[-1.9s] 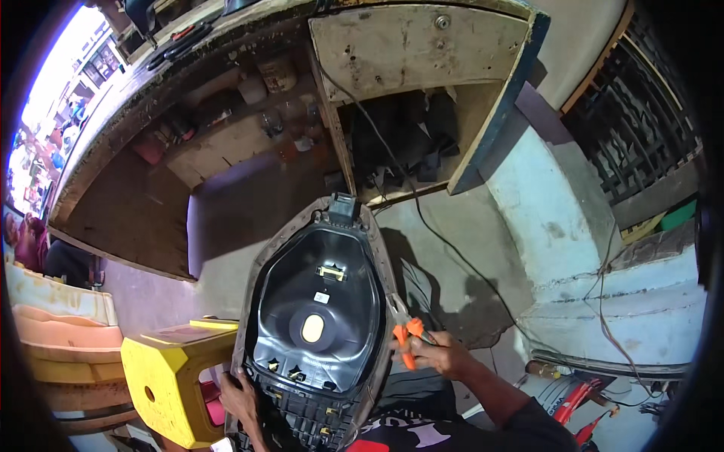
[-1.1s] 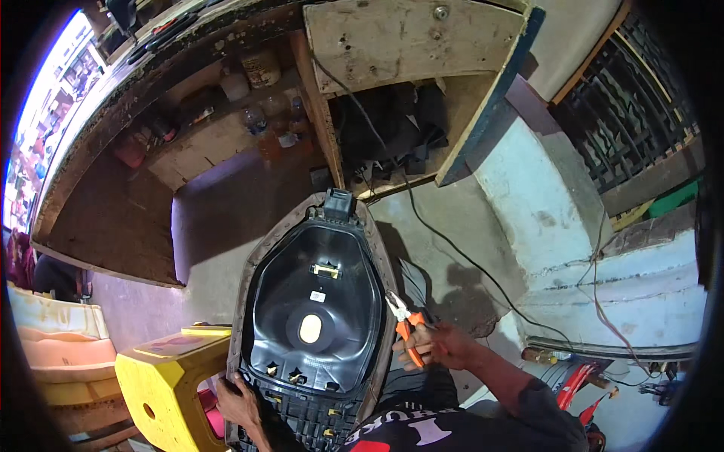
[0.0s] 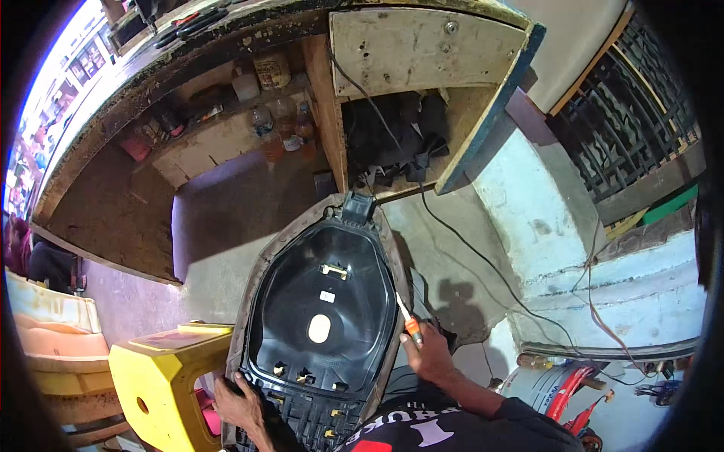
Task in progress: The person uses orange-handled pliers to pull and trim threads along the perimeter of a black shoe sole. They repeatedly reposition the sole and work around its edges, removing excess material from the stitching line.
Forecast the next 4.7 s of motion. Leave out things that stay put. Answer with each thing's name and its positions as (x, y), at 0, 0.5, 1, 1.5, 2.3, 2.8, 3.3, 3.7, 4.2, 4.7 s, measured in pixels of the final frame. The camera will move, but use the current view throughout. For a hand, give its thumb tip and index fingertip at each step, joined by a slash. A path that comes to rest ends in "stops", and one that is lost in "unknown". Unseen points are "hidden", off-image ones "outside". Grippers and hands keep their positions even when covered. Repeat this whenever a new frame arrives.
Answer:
orange-handled pliers: (411, 323) (418, 324) (421, 327) (419, 329) (424, 315) (422, 299) (420, 291) (419, 283) (425, 281) (430, 281)
left hand: (236, 375)/(220, 380) (238, 374)/(221, 375) (235, 375)/(220, 375) (205, 377)/(188, 364) (225, 360)/(224, 368) (231, 362)/(225, 366) (234, 363)/(226, 363) (234, 364)/(226, 364) (233, 362)/(225, 362) (228, 352)/(226, 362)
right hand: (403, 339)/(412, 324) (415, 336)/(417, 333) (439, 331)/(416, 339) (415, 346)/(421, 335) (433, 317)/(417, 331) (432, 299)/(420, 315) (422, 311)/(431, 309) (433, 275)/(426, 303) (432, 287)/(425, 300) (430, 301)/(432, 281)

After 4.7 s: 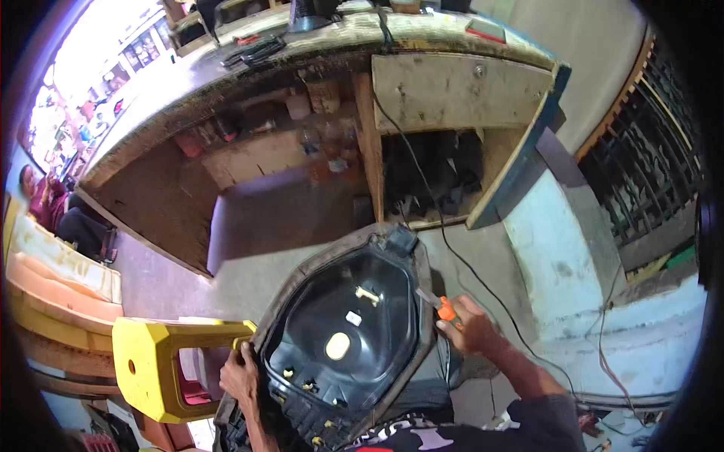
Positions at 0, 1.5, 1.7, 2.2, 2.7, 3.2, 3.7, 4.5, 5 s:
black motorcycle seat with brown cover: (319, 373) (286, 313) (284, 308) (285, 308) (283, 307) (284, 309) (284, 307) stops
orange-handled pliers: (443, 307) (412, 317) (414, 324) (400, 308) (391, 291) (395, 293) (382, 284) (387, 274) (368, 265)
left hand: (244, 343)/(240, 352) (340, 253)/(322, 243) (339, 252)/(318, 243) (338, 250)/(320, 242) (338, 249)/(321, 240) (338, 251)/(320, 242) (340, 251)/(322, 241) (341, 238)/(326, 238) (312, 200)/(317, 201)
right hand: (440, 326)/(446, 308) (426, 329)/(431, 318) (435, 336)/(430, 325) (421, 320)/(422, 312) (412, 310)/(406, 294) (411, 306)/(413, 304) (408, 303)/(401, 288) (402, 295)/(396, 293) (386, 274)/(379, 262)

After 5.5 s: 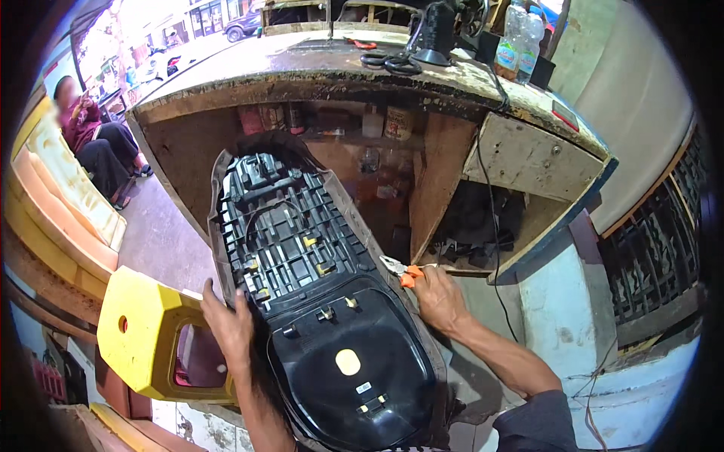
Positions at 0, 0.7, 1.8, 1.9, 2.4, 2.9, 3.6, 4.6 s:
orange-handled pliers: (407, 273) (407, 266) (396, 248) (390, 245) (389, 236) (385, 229) (380, 215) (377, 210)
left hand: (237, 292)/(210, 280) (246, 297)/(230, 294) (249, 296)/(229, 295) (248, 296)/(230, 295) (249, 296)/(232, 293) (250, 296)/(232, 292) (249, 294)/(234, 289) (252, 295)/(236, 286)
right hand: (421, 291)/(420, 280) (421, 286)/(421, 273) (406, 265)/(409, 253) (407, 262)/(411, 255) (405, 255)/(409, 246) (398, 247)/(403, 236) (393, 238)/(400, 233) (392, 227)/(397, 223)

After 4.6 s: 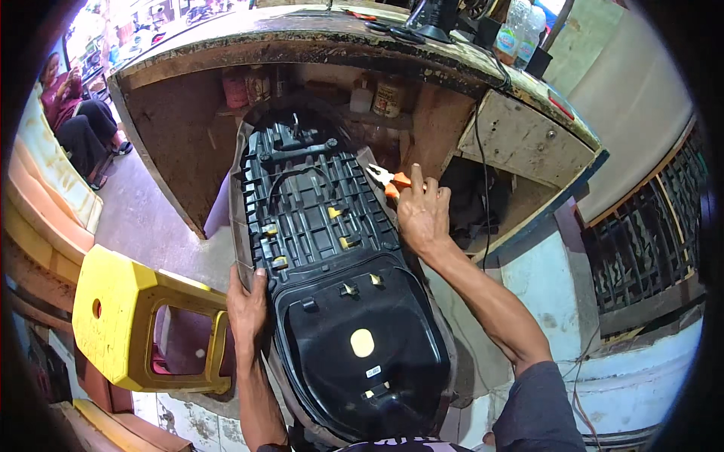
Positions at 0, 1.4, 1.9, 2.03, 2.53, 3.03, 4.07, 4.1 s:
black motorcycle seat with brown cover: (339, 277) (335, 290) (303, 285) (307, 284) (313, 281) (313, 286) (320, 291) (320, 291)
orange-handled pliers: (394, 183) (439, 237) (467, 364) (469, 359) (471, 361) (478, 354) (473, 354) (470, 355)
left hand: (262, 269)/(238, 262) (255, 270)/(245, 262) (226, 281)/(220, 274) (226, 281)/(219, 272) (230, 282)/(218, 274) (226, 286)/(212, 279) stops
right hand: (408, 201)/(413, 197) (434, 258)/(444, 257) (473, 371)/(456, 377) (475, 366)/(464, 377) (476, 375)/(476, 366) (484, 363)/(476, 381) (475, 370)/(474, 355) (475, 371)/(473, 358)

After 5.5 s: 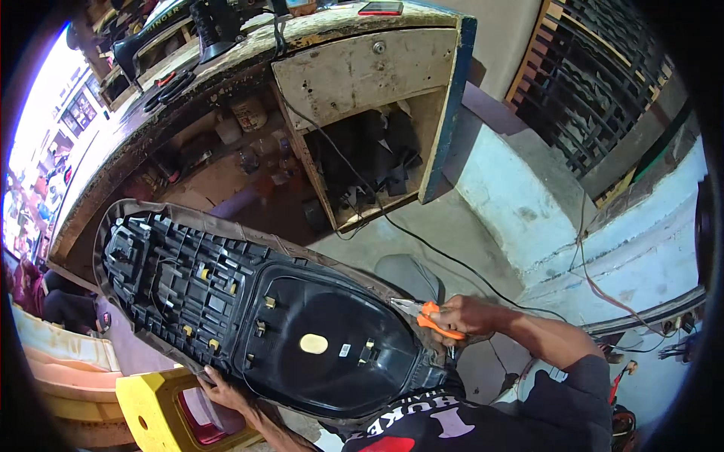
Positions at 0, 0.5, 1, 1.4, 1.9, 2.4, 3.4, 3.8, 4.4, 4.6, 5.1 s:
orange-handled pliers: (427, 314) (423, 304) (422, 306) (422, 302) (415, 295) (413, 291) (411, 291) (425, 300) (433, 314) (435, 320) (436, 327)
right hand: (434, 321)/(437, 331) (445, 315)/(445, 303) (424, 321)/(427, 308) (435, 318)/(439, 305) (435, 308)/(440, 297) (426, 307)/(432, 297) (428, 302)/(433, 293) (433, 317)/(436, 303) (434, 331)/(437, 325) (433, 336)/(435, 325) (446, 339)/(447, 329)

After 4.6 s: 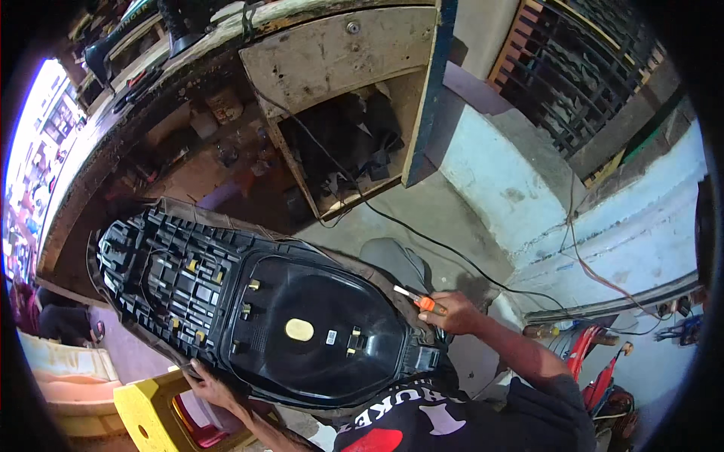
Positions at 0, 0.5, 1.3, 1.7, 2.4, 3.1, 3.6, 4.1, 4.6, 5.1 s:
black motorcycle seat with brown cover: (259, 310) (256, 313) (255, 315) (254, 317) (252, 317) (256, 318) (258, 322) (171, 304) (96, 268) (132, 366)
orange-handled pliers: (423, 302) (425, 309) (425, 307) (426, 318) (431, 331) (419, 307) (422, 303) (408, 277) hidden hidden
left hand: (190, 360)/(183, 359) (189, 360)/(182, 363) (191, 356)/(185, 355) (188, 356)/(187, 356) (192, 356)/(186, 355) (200, 360)/(195, 361) (202, 362)/(197, 363) (176, 405)/(162, 409) outside unknown
right hand: (422, 319)/(423, 307) (435, 321)/(436, 312) (441, 322)/(441, 308) (434, 334)/(436, 326) (434, 348)/(446, 346) (434, 321)/(441, 315) (422, 316)/(422, 306) (405, 278)/(412, 279) (188, 63)/(195, 59) (152, 96)/(156, 89)

